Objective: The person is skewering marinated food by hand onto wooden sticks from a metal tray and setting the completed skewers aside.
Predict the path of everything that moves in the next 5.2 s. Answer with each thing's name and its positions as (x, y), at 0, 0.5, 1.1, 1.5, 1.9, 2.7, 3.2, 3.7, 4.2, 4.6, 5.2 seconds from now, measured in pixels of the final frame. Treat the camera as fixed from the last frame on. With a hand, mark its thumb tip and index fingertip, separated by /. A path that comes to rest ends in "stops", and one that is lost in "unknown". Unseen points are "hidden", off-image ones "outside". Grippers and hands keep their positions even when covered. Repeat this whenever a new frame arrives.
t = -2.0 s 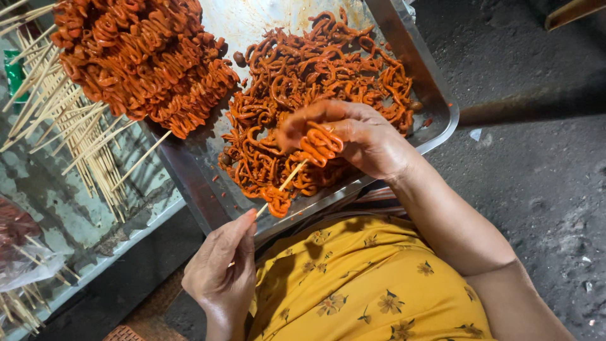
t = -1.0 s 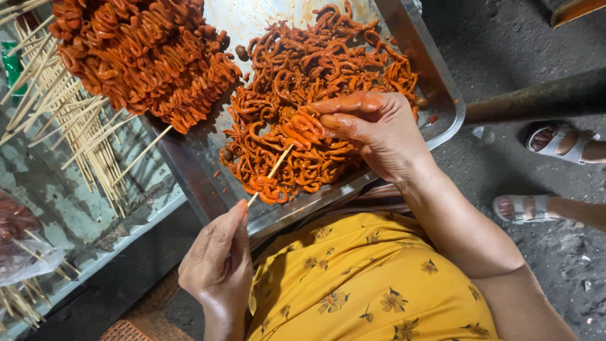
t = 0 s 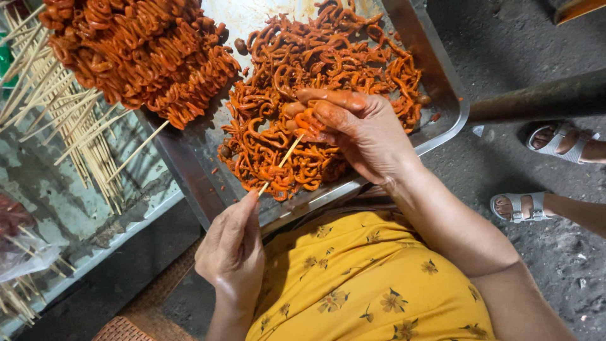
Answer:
wooden skewer with marinated intestines: (289, 153) (297, 141) (296, 140) (233, 132) (215, 130) (226, 133) (222, 125) (221, 126) (225, 126) stops
orange marinated intestine strand: (311, 123) (296, 140) (286, 151) (231, 143) (215, 134) (227, 136) (223, 131) (222, 131) (225, 131) stops
orange marinated intestine strand: hidden hidden hidden hidden hidden (288, 134) (354, 75) (358, 79) (386, 141) (398, 103) (377, 103)
left hand: (252, 204)/(249, 193) (254, 206)/(253, 189) (259, 197)/(251, 183) (221, 197)/(214, 184) (214, 193)/(209, 184) (220, 193)/(215, 184) (216, 189)/(210, 180) (216, 188)/(211, 179) stops
right hand: (324, 107)/(305, 92) (313, 128)/(294, 119) (293, 149)/(284, 131) (347, 109)/(342, 75) (323, 157)/(307, 142) (306, 146)/(308, 135) (397, 86)/(390, 72) (371, 84)/(372, 79) (392, 165)/(373, 146) (393, 103)/(397, 87) (395, 107)/(390, 83)

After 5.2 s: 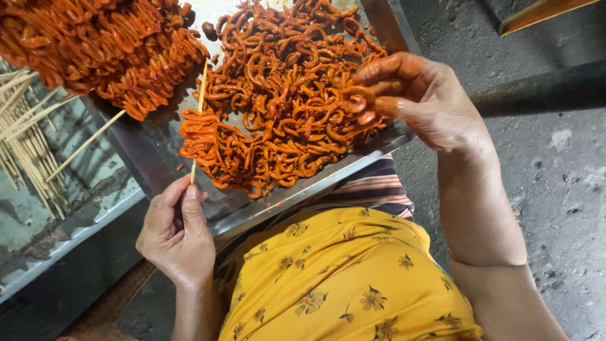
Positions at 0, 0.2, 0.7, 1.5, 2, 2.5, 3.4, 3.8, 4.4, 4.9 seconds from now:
wooden skewer with marinated intestines: (200, 121) (199, 123) (206, 120) (207, 128) (216, 128) (231, 142) (270, 156) (270, 164) (257, 157) (270, 158)
orange marinated intestine strand: (200, 126) (199, 128) (205, 126) (207, 130) (214, 133) (230, 146) (263, 166) (263, 173) (250, 166) (260, 168)
orange marinated intestine strand: (360, 98) (363, 103) (333, 123) (365, 77) (375, 108) (356, 120) (318, 114) (314, 125) (297, 125) (311, 113)
left hand: (191, 186)/(186, 176) (191, 187)/(187, 178) (195, 188)/(188, 178) (196, 192)/(189, 182) (201, 193)/(195, 182) (208, 202)/(203, 189) (223, 219)/(218, 210) (220, 226)/(215, 212) (212, 219)/(205, 210) (222, 217)/(213, 210)
right hand: (378, 103)/(372, 77) (385, 108)/(368, 88) (346, 125)/(335, 100) (388, 79)/(377, 75) (367, 105)/(379, 100) (348, 129)/(352, 114) (327, 103)/(318, 109) (322, 119)/(315, 110) (313, 150)/(301, 121) (345, 102)/(342, 91)

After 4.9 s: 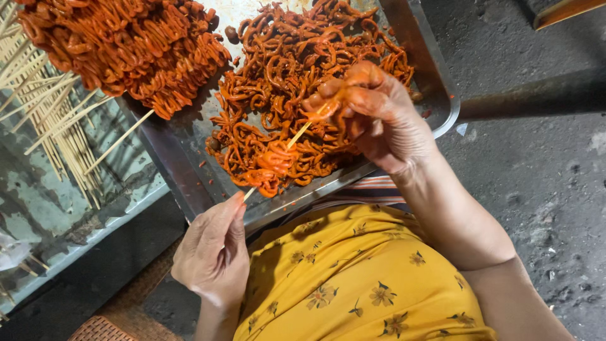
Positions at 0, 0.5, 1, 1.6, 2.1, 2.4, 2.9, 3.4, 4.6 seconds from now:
orange marinated intestine strand: (327, 107) (317, 112) (315, 117) (316, 120) (310, 124) (303, 123) (311, 122) stops
right hand: (359, 97)/(357, 86) (343, 104)/(335, 93) (332, 113)/(330, 101) (338, 111)/(332, 103) (331, 126)/(327, 113) (333, 146)/(320, 110) (352, 110)/(357, 94) (346, 107)/(338, 95) (336, 102)/(332, 111)

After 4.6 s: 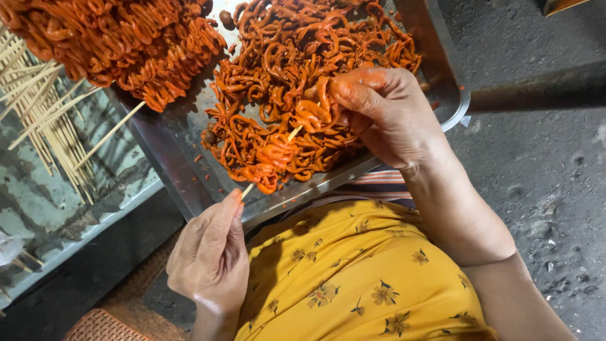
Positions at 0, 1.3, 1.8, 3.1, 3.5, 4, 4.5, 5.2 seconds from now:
orange marinated intestine strand: (315, 111) (297, 114) (312, 117) (305, 114) (301, 118) stops
right hand: (344, 91)/(340, 101) (337, 128)/(325, 100) (353, 89)/(343, 72) (337, 84)/(332, 67) (324, 98)/(316, 78) (337, 87)/(331, 77) (329, 98)/(324, 86) (323, 106)/(316, 93)

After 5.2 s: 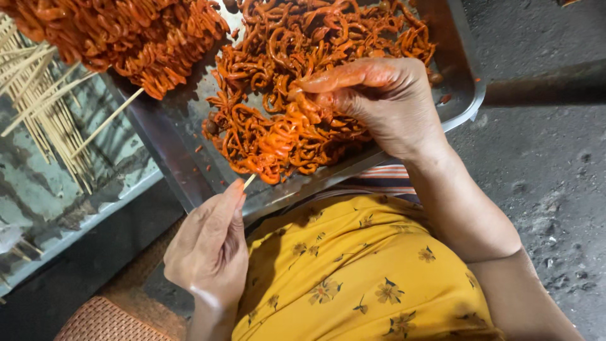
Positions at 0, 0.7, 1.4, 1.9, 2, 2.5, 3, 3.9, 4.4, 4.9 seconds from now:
wooden skewer with marinated intestines: (283, 137) (289, 124) (296, 119) (301, 112) (299, 115) (301, 116) (305, 111) (280, 109) (307, 123) (274, 131)
orange marinated intestine strand: (276, 145) (278, 138) (283, 137) (297, 118) (296, 118) (298, 120) (286, 140) (267, 137) (290, 151) (263, 151)
orange marinated intestine strand: (302, 111) (300, 104) (308, 97) (317, 86) (315, 89) (313, 97) (300, 116) (281, 105) (310, 119) (280, 119)
left hand: (235, 196)/(231, 184) (246, 185)/(240, 175) (253, 185)/(246, 174) (255, 185)/(250, 172) (254, 184)/(246, 173) (256, 187)/(249, 173) (257, 183)/(252, 169) (247, 183)/(255, 171) (265, 190)/(267, 179) (238, 194)/(233, 184)
right hand: (325, 99)/(318, 85) (321, 107)/(317, 42) (290, 137)/(285, 114) (282, 147)/(273, 125) (292, 137)/(277, 102) (329, 82)/(310, 67) (316, 96)/(299, 86) (301, 141)/(289, 133) (313, 138)/(311, 140) (334, 100)/(308, 74)

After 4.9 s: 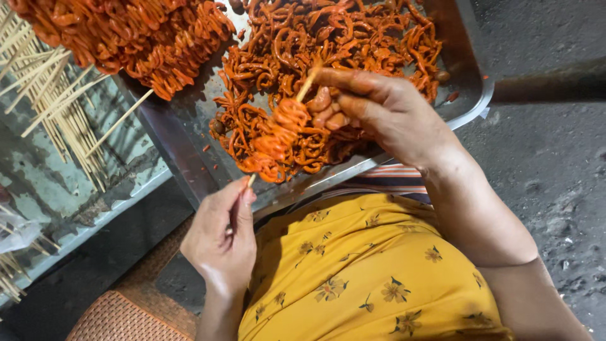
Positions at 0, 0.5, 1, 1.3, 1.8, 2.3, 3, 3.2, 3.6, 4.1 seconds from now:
wooden skewer with marinated intestines: (282, 128) (302, 130) (298, 130) (295, 136) (266, 119) (257, 105) (251, 111) (254, 109) (255, 109) (260, 112)
orange marinated intestine strand: (271, 148) (287, 151) (283, 149) (285, 150) (257, 139) (246, 130) (242, 134) (245, 132) stops
orange marinated intestine strand: (289, 117) (306, 123) (302, 122) (303, 122) (271, 109) (260, 98) (256, 101) (259, 99) (260, 99) (265, 102)
orange marinated intestine strand: hidden hidden hidden hidden hidden (320, 124) (334, 93) (346, 84) (351, 130) (357, 84)
left hand: (246, 190)/(241, 179) (255, 191)/(251, 182) (249, 190)/(246, 180) (254, 193)/(247, 184) (236, 182)/(232, 170) (230, 171)/(223, 162) (225, 172)/(220, 166) (227, 172)/(221, 164) (227, 172)/(221, 167) (230, 173)/(224, 168)
right hand: (342, 98)/(317, 71) (356, 73)/(342, 58) (351, 79)/(339, 61) (345, 97)/(333, 74) (405, 65)/(408, 29) (316, 139)/(320, 123) (375, 93)/(376, 84) (415, 98)/(400, 81) (430, 130)/(396, 112) (384, 85)/(357, 67)

